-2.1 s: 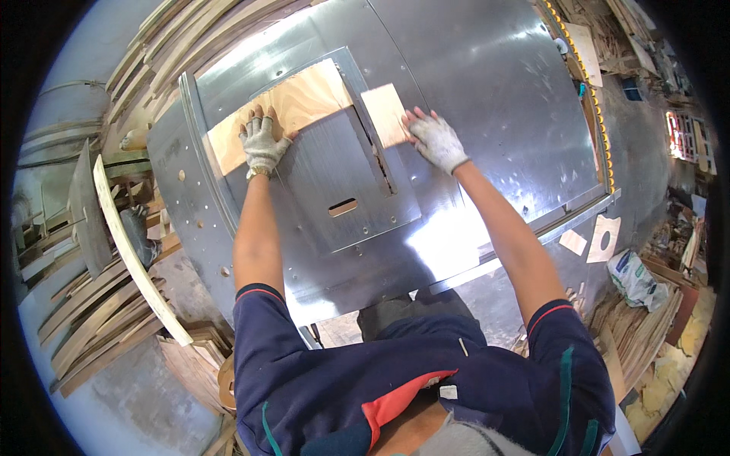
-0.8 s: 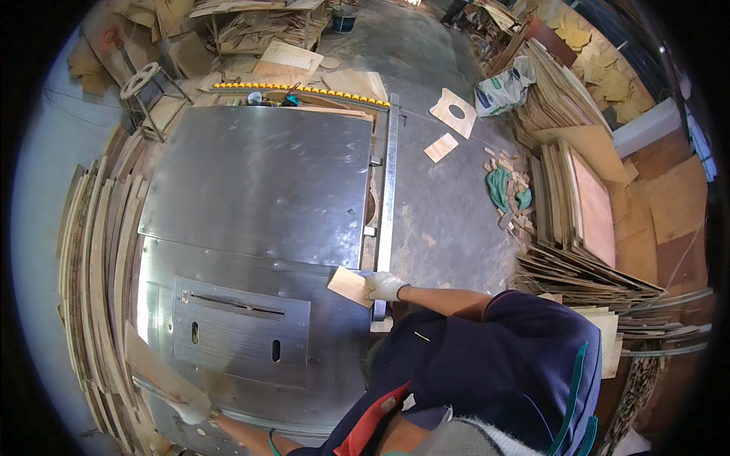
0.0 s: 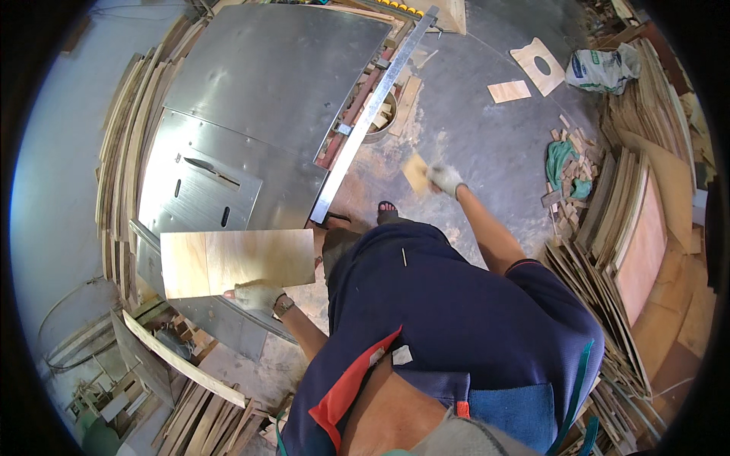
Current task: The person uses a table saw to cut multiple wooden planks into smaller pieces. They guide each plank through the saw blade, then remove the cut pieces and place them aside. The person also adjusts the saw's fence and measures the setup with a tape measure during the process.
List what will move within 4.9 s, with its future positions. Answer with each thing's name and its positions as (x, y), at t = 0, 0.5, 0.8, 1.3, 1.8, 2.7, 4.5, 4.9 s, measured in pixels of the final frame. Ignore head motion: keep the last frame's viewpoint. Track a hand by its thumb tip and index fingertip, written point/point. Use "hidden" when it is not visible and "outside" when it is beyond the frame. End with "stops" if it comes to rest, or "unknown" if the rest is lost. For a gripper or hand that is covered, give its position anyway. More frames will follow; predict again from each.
rectangular plywood board: (237, 261) (255, 185) (330, 130) (353, 118) (312, 139) (277, 119) (343, 128) (477, 53)
left hand: (222, 289)/(230, 282) (260, 224)/(252, 216) (279, 161)/(290, 163) (252, 246)/(237, 250) (253, 251)/(237, 253) (253, 253)/(239, 254) (242, 260)/(229, 264) (258, 255)/(244, 262)
right hand: (424, 172)/(428, 181) (330, 236)/(301, 188) (332, 189)/(320, 158) (310, 161)/(322, 153) (266, 181)/(267, 174) (231, 160)/(236, 153) (334, 152)/(338, 147) (483, 86)/(472, 91)

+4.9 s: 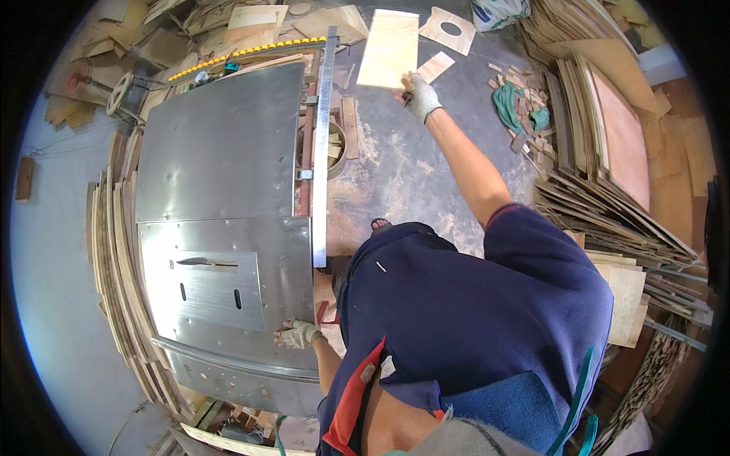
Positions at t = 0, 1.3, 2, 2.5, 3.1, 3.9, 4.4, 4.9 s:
rectangular plywood board: (388, 49) (419, 71) stops
aluminium crosscut fence with scale: (323, 142) (323, 142) (323, 142) (325, 133) (321, 127) (300, 113) (306, 134) (301, 115)
black fence stop clamp: hidden hidden (331, 40) (331, 40) (331, 40) (313, 32) (315, 37) (307, 29)
left hand: (283, 321)/(273, 334) (336, 304)/(303, 316) (327, 320)/(321, 337) (335, 216)/(334, 208) (324, 225)/(319, 210) (293, 180)/(286, 192) (319, 178)/(292, 185) (311, 165)/(299, 171)
right hand: (404, 77)/(398, 86) (408, 197)/(411, 197) (354, 94)/(346, 108) (334, 104)/(325, 116) (328, 99)/(320, 109) (322, 35)/(328, 34) (323, 37)/(317, 39) (314, 34)/(316, 32)

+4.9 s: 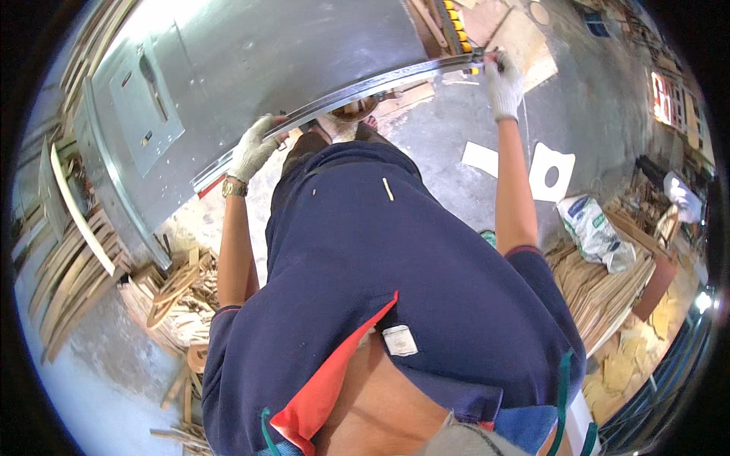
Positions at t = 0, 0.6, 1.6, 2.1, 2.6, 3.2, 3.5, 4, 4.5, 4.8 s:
aluminium crosscut fence with scale: (340, 98) (329, 102) (329, 102) (329, 102) (335, 100) (329, 109) (341, 103) stops
black fence stop clamp: (480, 59) (478, 56) (485, 54) (428, 71) (418, 77) (406, 78) (411, 78) stops
left hand: (288, 137)/(282, 121) (322, 197)/(320, 188) (266, 199)/(258, 188) (272, 193)/(264, 183) (267, 161)/(260, 151) (380, 98)/(381, 80) (397, 89)/(399, 80) (407, 93)/(406, 80) stops
right hand: (482, 62)/(486, 63) (425, 179)/(418, 172) (482, 60)/(486, 52) (433, 80)/(433, 64) (430, 91)/(431, 74) (459, 68)/(455, 64) (459, 57)/(452, 59) stops

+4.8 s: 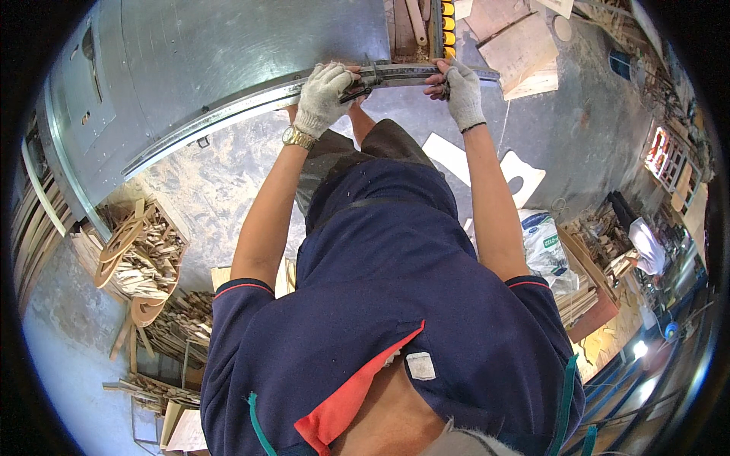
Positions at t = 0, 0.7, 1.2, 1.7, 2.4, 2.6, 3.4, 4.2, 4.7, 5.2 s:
left hand: (355, 91)/(357, 78) (362, 90)/(362, 77) (360, 92)/(360, 78) (357, 94)/(358, 78) (354, 92)/(357, 78) (355, 92)/(356, 78) (359, 93)/(355, 80) (364, 89)/(365, 77) (363, 88)/(366, 77) (369, 87)/(365, 78)

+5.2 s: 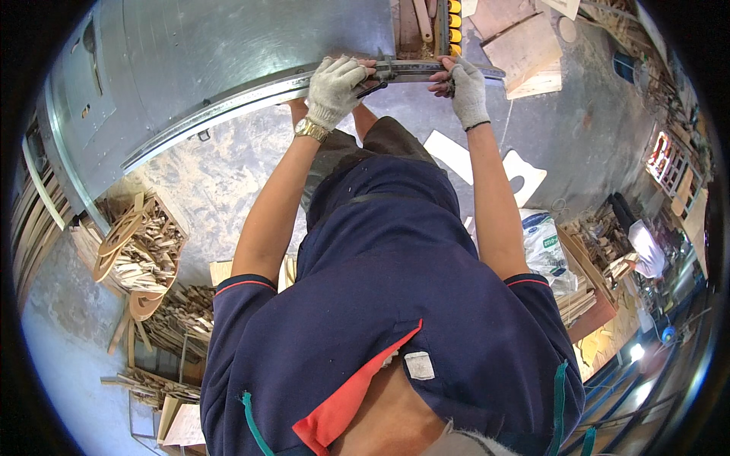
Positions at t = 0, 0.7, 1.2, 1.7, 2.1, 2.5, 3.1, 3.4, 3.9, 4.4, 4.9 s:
aluminium crosscut fence with scale: (287, 88) (287, 87) (288, 87) (286, 86) (287, 85) (278, 85) (302, 78) (295, 84) (192, 125) stops
black fence stop clamp: (382, 73) (383, 72) (371, 72) (383, 71) (362, 76) (351, 71) hidden hidden hidden hidden hidden
left hand: (373, 82)/(369, 74) (367, 84)/(369, 74) (368, 82)/(365, 74) (372, 78)/(371, 67) (361, 76)/(363, 56) (349, 69)/(355, 61) (213, 178)/(196, 181) (239, 202)/(226, 208) (259, 212)/(262, 207) (236, 224)/(240, 221) (237, 242)/(241, 238)
right hand: (446, 59)/(438, 59) (439, 59)/(433, 59) (378, 66)/(378, 47) (398, 92)/(394, 80) (363, 84)/(362, 75) (344, 80)/(353, 65) (334, 82)/(342, 73) (346, 76)/(351, 67) (408, 47)/(424, 37) (271, 132)/(273, 126) (168, 149)/(179, 145)

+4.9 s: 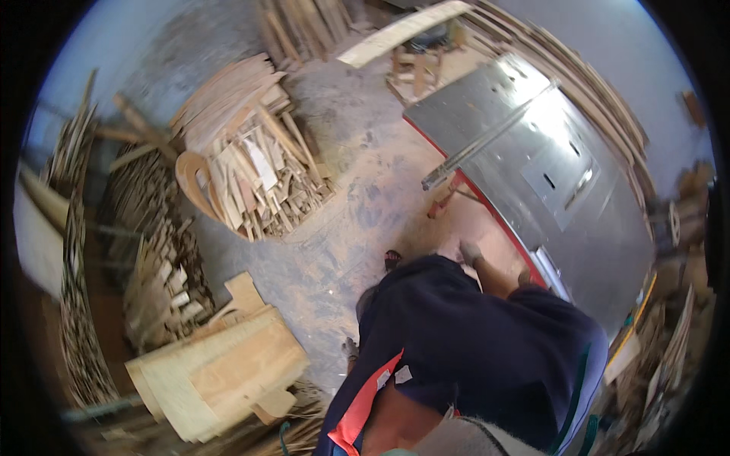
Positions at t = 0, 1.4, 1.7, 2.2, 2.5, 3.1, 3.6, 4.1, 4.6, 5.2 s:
long steel rip fence: (493, 135) (493, 135) (493, 135) (504, 123) (483, 103) (482, 93) (474, 79) stops
long pale wooden plank: (401, 32) (401, 32) (401, 32) (401, 32) (401, 32) (401, 32) (405, 41) (398, 40) (412, 41) (415, 131)
left hand: (352, 330)/(350, 329) (307, 179)/(303, 174) (309, 176)/(304, 172) (341, 134)/(341, 129) (341, 121)/(342, 117) (349, 92)/(349, 99) (361, 82)/(363, 88) (368, 94)/(370, 101) (385, 70)/(387, 77) (408, 81)/(415, 85)
right hand: (458, 239)/(456, 247) (436, 203)/(428, 200) (434, 210)/(434, 214) (444, 176)/(473, 178) (427, 159)/(457, 158) (418, 153)/(447, 155) (412, 111)/(436, 109) (384, 76)/(382, 87) (398, 110)/(408, 113) (390, 205)/(409, 199)

